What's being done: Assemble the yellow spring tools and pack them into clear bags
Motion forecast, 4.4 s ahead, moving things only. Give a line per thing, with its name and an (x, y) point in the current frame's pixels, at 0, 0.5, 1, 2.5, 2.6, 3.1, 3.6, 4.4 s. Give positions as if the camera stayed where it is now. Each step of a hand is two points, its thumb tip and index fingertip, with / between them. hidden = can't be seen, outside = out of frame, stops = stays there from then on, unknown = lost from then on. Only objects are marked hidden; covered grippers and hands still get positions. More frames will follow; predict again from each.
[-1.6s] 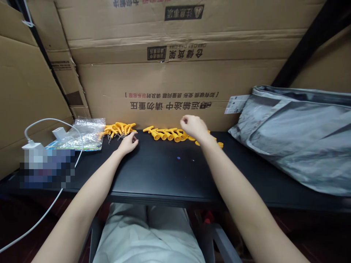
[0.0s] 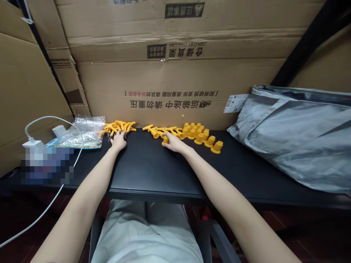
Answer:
yellow T-handle corkscrew: hidden hidden (114, 127) (118, 113) (120, 109) (144, 136) (146, 140) (146, 142)
left hand: (123, 142)/(126, 131) (121, 134)/(123, 133) (117, 128)/(118, 124) (115, 116)/(120, 114) (114, 114)/(119, 109) (136, 128)/(140, 128) (140, 142)/(144, 139) (142, 146)/(145, 142)
right hand: (165, 144)/(162, 136) (162, 145)/(162, 135) (162, 145)/(160, 135) (162, 145)/(161, 136) (162, 144)/(161, 136) (161, 142)/(160, 137) (161, 144)/(158, 138) (161, 144)/(154, 139)

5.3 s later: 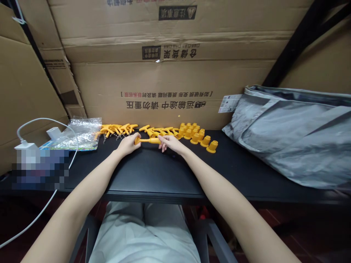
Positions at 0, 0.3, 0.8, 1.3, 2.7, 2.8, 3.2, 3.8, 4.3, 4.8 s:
yellow plastic cap: (156, 141) (157, 140) (156, 139) (155, 139) (160, 124) (159, 124) (150, 132) (147, 134) (147, 135) (150, 135)
yellow T-handle corkscrew: (143, 140) (143, 140) (142, 139) (142, 139) (148, 120) (148, 119) (144, 128) stops
left hand: (139, 143)/(141, 139) (140, 143)/(141, 138) (141, 143)/(141, 138) (142, 143)/(140, 138) (143, 139)/(137, 124) (140, 139)/(136, 125) (136, 138)/(134, 127) (137, 139)/(136, 128) (139, 140)/(141, 134) (151, 139)/(150, 133)
right hand: (156, 136)/(158, 144) (158, 133)/(157, 143) (156, 135)/(158, 142) (156, 140)/(156, 135) (157, 127)/(162, 124) (155, 127)/(159, 123) (149, 136)/(146, 131) (145, 139)/(144, 132) (146, 140)/(144, 131) (156, 140)/(151, 133)

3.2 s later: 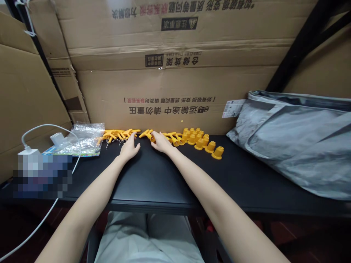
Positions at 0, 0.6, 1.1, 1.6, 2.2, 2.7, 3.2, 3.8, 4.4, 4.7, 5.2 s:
yellow plastic cap: (218, 153) (218, 153) (218, 153) (218, 153) (218, 153) (218, 153) (218, 153) (218, 153) (217, 154) (214, 154) (191, 154)
left hand: (139, 144)/(137, 133) (140, 145)/(139, 134) (142, 145)/(144, 139) (155, 144)/(153, 139) (158, 143)/(156, 137) (156, 144)/(155, 138) (156, 144)/(155, 138) (153, 144)/(152, 132) (120, 135)/(123, 131) (108, 140)/(113, 133) (110, 136)/(111, 134)
right hand: (152, 142)/(149, 136) (148, 145)/(147, 138) (149, 146)/(147, 136) (159, 146)/(154, 138) (161, 142)/(160, 140) (167, 143)/(164, 134) (174, 144)/(169, 141) (188, 139)/(189, 135) (215, 152)/(213, 151) (216, 153)/(209, 148) (190, 151)/(188, 149)

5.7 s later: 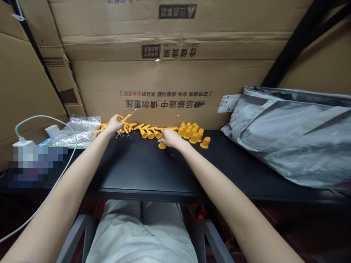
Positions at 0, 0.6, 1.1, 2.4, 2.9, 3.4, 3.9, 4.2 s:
yellow plastic cap: (162, 144) (158, 140) (159, 140) (154, 140) stops
yellow T-handle corkscrew: (125, 119) (138, 137) (138, 140) (141, 140) stops
left hand: (126, 123)/(124, 119) (137, 141)/(136, 138) (138, 143)/(137, 140) (139, 142)/(139, 139) (139, 142)/(140, 138) (140, 142)/(139, 137) (143, 142)/(140, 138) (143, 142)/(140, 138)
right hand: (159, 141)/(162, 139) (154, 144)/(156, 139) (162, 142)/(160, 138) (156, 133)/(158, 142) (156, 132)/(159, 142) (156, 141)/(156, 135) stops

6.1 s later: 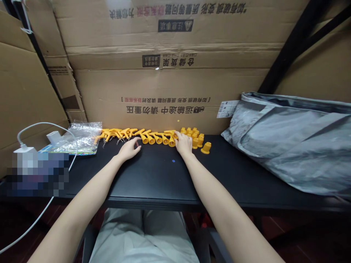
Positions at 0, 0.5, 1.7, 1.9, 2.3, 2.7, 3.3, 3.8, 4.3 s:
yellow plastic cap: (183, 131) (183, 131) (183, 131) (178, 133) (164, 148) stops
left hand: (140, 147)/(142, 140) (140, 147)/(142, 141) (139, 147)/(141, 144) (139, 146)/(140, 146) (137, 146)/(139, 146) (133, 144)/(135, 144) (125, 145)/(126, 138) (122, 141)/(124, 137) (117, 135)/(121, 133)
right hand: (176, 139)/(174, 133) (194, 131)/(191, 125) (183, 132)/(182, 131) (175, 133)/(176, 129) (159, 150)/(162, 145) (159, 151)/(164, 149) stops

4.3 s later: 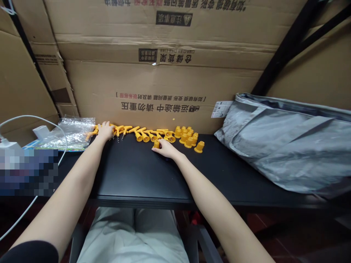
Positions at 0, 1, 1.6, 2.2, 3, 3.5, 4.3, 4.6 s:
yellow plastic cap: (156, 145) (156, 145) (156, 141) (153, 143) (150, 142) stops
yellow T-handle corkscrew: (110, 129) (112, 129) (126, 128) (131, 142) (136, 142) stops
left hand: (111, 131)/(115, 130) (111, 127)/(113, 126) (127, 131)/(126, 130) (128, 143)/(129, 140) (133, 145)/(135, 140) stops
right hand: (153, 149)/(157, 148) (153, 149)/(157, 148) (156, 144)/(155, 140) (153, 146)/(151, 141) (150, 146)/(148, 141) stops

